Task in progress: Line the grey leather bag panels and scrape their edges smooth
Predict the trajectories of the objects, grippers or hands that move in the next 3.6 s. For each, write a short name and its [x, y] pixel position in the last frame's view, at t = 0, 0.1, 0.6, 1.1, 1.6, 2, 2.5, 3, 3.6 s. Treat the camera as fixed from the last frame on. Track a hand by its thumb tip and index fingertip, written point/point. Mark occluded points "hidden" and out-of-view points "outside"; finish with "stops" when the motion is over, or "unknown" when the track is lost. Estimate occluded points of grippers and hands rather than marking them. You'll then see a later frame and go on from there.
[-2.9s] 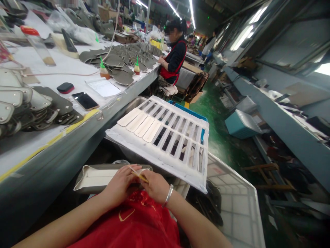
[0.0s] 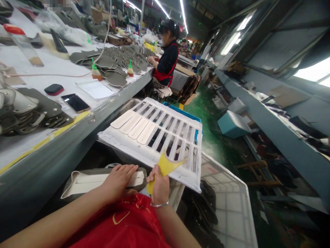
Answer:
yellow forked scraper: [162, 170] [158, 167] [159, 164] [158, 164] [157, 164] [160, 179] [142, 177] [109, 157] [86, 162]
grey leather bag with white lining: [103, 182] [103, 182] [103, 180] [103, 182] [101, 183] [102, 183] [112, 182] [101, 180] [106, 177]
left hand: [133, 190]/[138, 168] [133, 189]/[137, 168] [135, 186]/[139, 168] [138, 191]/[142, 168] [137, 190]/[141, 168] [138, 190]/[141, 168] [104, 196]/[110, 170] [54, 171]/[80, 166] [56, 175]/[84, 171]
right hand: [156, 166]/[155, 168] [152, 164]/[150, 166] [156, 159]/[154, 161] unknown

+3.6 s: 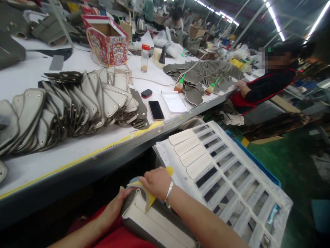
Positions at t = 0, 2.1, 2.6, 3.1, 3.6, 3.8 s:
yellow forked scraper: [147, 187] [150, 195] [152, 198] [162, 211] [166, 233] outside
grey leather bag with white lining: [157, 223] [154, 223] [159, 214] [160, 226] [153, 232] [149, 232]
left hand: [123, 186]/[139, 188] [130, 207]/[131, 196] [139, 188]/[144, 188] [135, 187]/[142, 189] [138, 197]/[142, 194] [134, 202]/[141, 190]
right hand: [139, 178]/[148, 181] [136, 188]/[144, 187] [141, 188]/[145, 189] [152, 193]/[157, 198] [163, 227]/[167, 228] outside

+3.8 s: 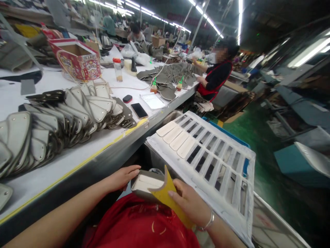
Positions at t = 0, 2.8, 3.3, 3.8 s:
yellow forked scraper: [171, 196] hidden hidden [176, 205]
grey leather bag with white lining: [156, 189] [161, 187] [166, 189] [170, 191]
left hand: [140, 171]/[143, 167] [151, 176]/[149, 167] [158, 178]/[156, 168] [160, 177]/[160, 164]

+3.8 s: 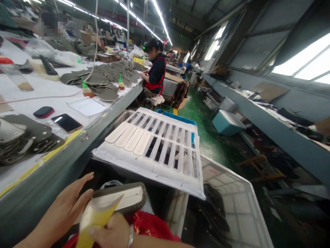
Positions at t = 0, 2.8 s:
yellow forked scraper: [94, 219] [172, 169]
left hand: [90, 192]/[93, 177] [105, 213]/[109, 189]
right hand: [96, 224]/[93, 225] [174, 171]/[174, 168]

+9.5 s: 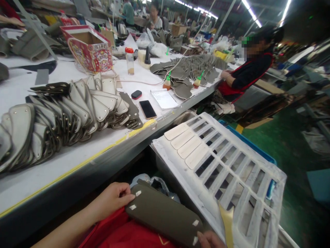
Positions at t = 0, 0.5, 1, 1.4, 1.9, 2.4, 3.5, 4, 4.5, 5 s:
grey oblong leather panel with four studs: [163, 214] [166, 216] [160, 215] [162, 220] [164, 220] [164, 222] [159, 216] [163, 215] stops

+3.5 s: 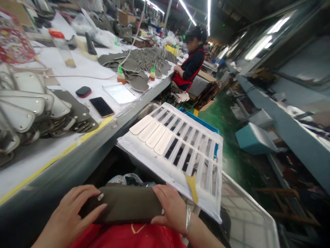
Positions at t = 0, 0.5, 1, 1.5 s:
left hand: [105, 208]/[102, 195] [95, 196]/[86, 207] [94, 192]/[85, 204] [93, 195]/[88, 196]
right hand: [149, 227]/[151, 189] [101, 224]/[113, 184] [98, 222]/[111, 185] [97, 227]/[111, 185]

